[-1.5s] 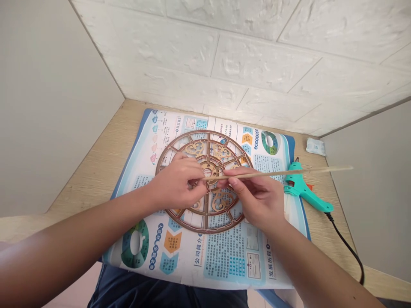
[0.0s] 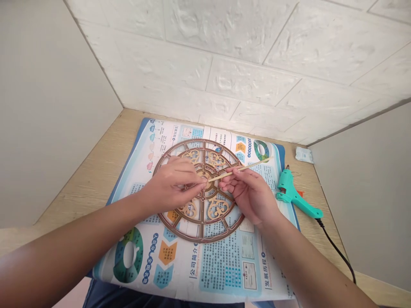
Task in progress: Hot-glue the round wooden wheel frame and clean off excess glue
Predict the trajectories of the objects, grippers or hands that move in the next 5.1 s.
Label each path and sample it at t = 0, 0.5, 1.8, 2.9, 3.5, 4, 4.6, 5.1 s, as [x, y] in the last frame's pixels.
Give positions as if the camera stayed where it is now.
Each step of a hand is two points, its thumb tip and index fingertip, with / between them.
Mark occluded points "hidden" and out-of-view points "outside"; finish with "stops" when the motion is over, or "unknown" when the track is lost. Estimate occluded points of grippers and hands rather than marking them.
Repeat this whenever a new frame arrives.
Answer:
thin wooden stick: [239, 170] [239, 170] [253, 185] [239, 176] [246, 175] [245, 175] [245, 176] [236, 174]
left hand: [204, 182]/[205, 187] [202, 179]/[201, 184] [192, 178]/[192, 182] [199, 182]/[199, 189] [197, 181]/[199, 188] [198, 182]/[199, 190] [197, 182]/[196, 191] [202, 183]/[202, 190]
right hand: [231, 169]/[228, 171] [227, 168]/[223, 174] [224, 181]/[221, 177] [230, 175]/[225, 177] [228, 174]/[222, 177] [228, 173]/[223, 176] [225, 174]/[220, 178] [229, 172]/[222, 176]

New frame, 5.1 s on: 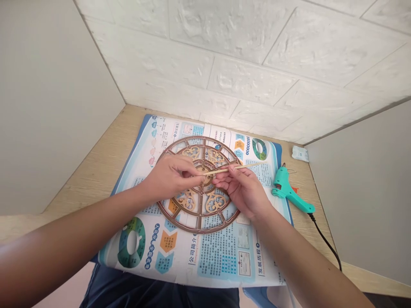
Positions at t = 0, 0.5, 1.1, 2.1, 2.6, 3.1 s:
round brown wheel frame: [201, 182] [201, 182] [201, 182] [201, 182] [205, 185] [212, 189]
thin wooden stick: [234, 169] [232, 170] [229, 172] [279, 182] [244, 204] [260, 207]
left hand: [202, 177]/[202, 183] [201, 176]/[201, 180] [196, 178]/[194, 184] [119, 128]/[122, 117] [173, 161]/[170, 158] [205, 176]/[207, 157]
right hand: [228, 166]/[221, 170] [226, 167]/[221, 172] [221, 170]/[218, 176] [245, 176]/[231, 172] [225, 191]/[226, 186] [231, 186]/[236, 184]

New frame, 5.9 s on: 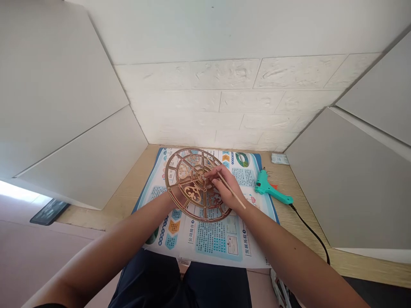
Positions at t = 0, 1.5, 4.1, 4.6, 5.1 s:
thin wooden stick: [231, 190] [226, 195] [219, 177] [214, 170] [230, 182]
left hand: [204, 175]/[206, 174] [188, 165]/[198, 169] unknown
right hand: [213, 181]/[212, 176] [210, 180]/[206, 179] [202, 182]/[197, 173] [207, 173]/[204, 170] [221, 163]/[219, 161]

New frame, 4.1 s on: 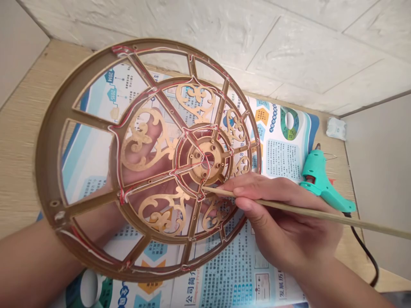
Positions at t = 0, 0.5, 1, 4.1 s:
thin wooden stick: [308, 212] [308, 190] [366, 249] [275, 202]
teal hot glue gun: [322, 184] [322, 184] [322, 184] [234, 228]
right hand: [232, 203]/[232, 195] [270, 193]/[269, 191] [312, 151]/[305, 142] [244, 269]/[250, 278]

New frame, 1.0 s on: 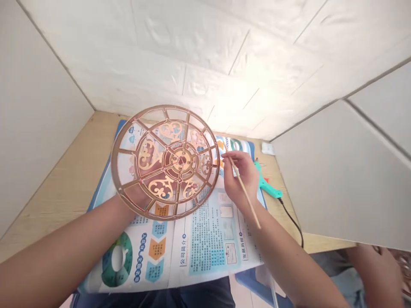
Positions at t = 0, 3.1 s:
thin wooden stick: [245, 192] [217, 181]
teal hot glue gun: [266, 185] [207, 208]
right hand: [227, 159]/[224, 156] [207, 216]/[210, 218]

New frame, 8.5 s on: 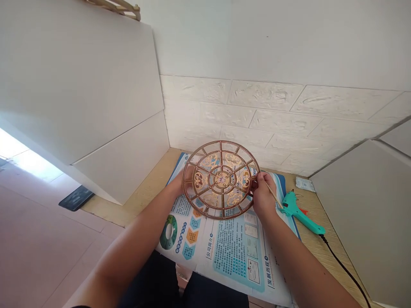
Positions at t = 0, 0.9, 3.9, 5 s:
left hand: [195, 159]/[198, 166] [189, 164]/[191, 164] [222, 149]/[223, 151] [198, 162]/[196, 159]

